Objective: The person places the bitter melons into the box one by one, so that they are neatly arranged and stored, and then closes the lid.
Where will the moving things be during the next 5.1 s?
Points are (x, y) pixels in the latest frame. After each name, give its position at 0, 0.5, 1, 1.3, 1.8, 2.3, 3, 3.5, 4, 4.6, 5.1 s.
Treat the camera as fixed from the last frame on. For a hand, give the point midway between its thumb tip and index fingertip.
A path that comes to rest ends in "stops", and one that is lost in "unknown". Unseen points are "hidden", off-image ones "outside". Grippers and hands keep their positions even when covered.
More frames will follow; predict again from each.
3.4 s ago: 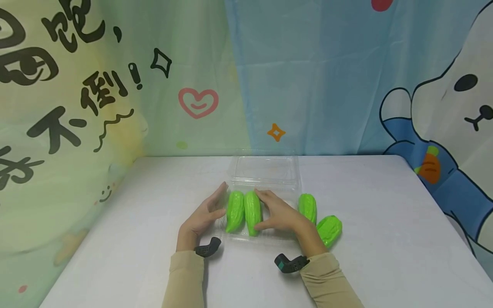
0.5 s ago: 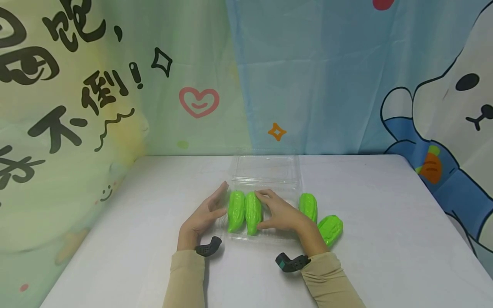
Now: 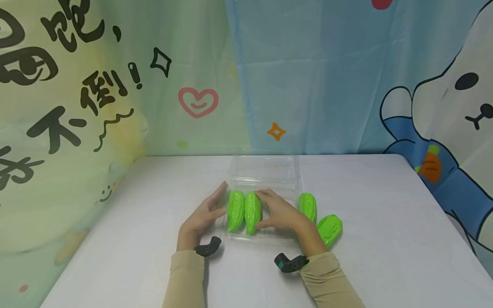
right hand: (260, 207) (260, 206) (261, 205) (261, 203) (272, 193) (296, 185) (316, 194) (311, 200) stops

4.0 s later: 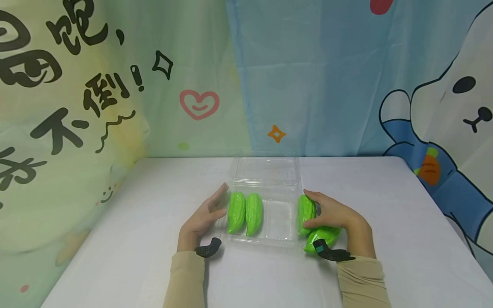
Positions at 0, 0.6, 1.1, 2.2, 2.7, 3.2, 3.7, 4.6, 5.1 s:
green bitter melon: (306, 215) (306, 214) (307, 212) (307, 211) (306, 210) (307, 209) (308, 207) stops

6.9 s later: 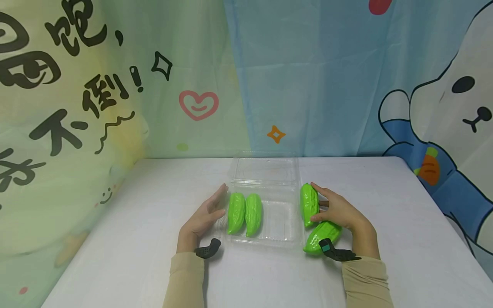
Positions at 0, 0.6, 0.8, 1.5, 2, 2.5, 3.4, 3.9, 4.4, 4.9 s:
green bitter melon: (309, 203) (310, 203) (310, 202) (312, 200) (314, 199) (315, 198) (316, 193) (315, 193) stops

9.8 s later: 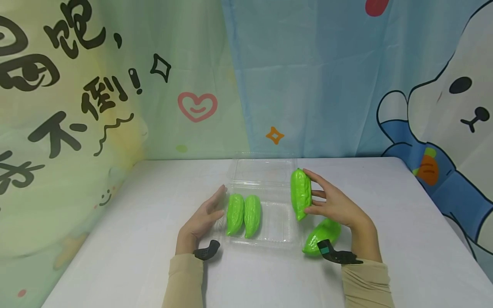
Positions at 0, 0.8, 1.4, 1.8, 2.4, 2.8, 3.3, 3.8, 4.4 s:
green bitter melon: (300, 193) (291, 195) (283, 197) (279, 199) (276, 201) (274, 204) (273, 205) (270, 209) (269, 213)
right hand: (307, 189) (298, 190) (290, 193) (286, 194) (282, 196) (279, 198) (278, 199) (276, 202) (273, 205)

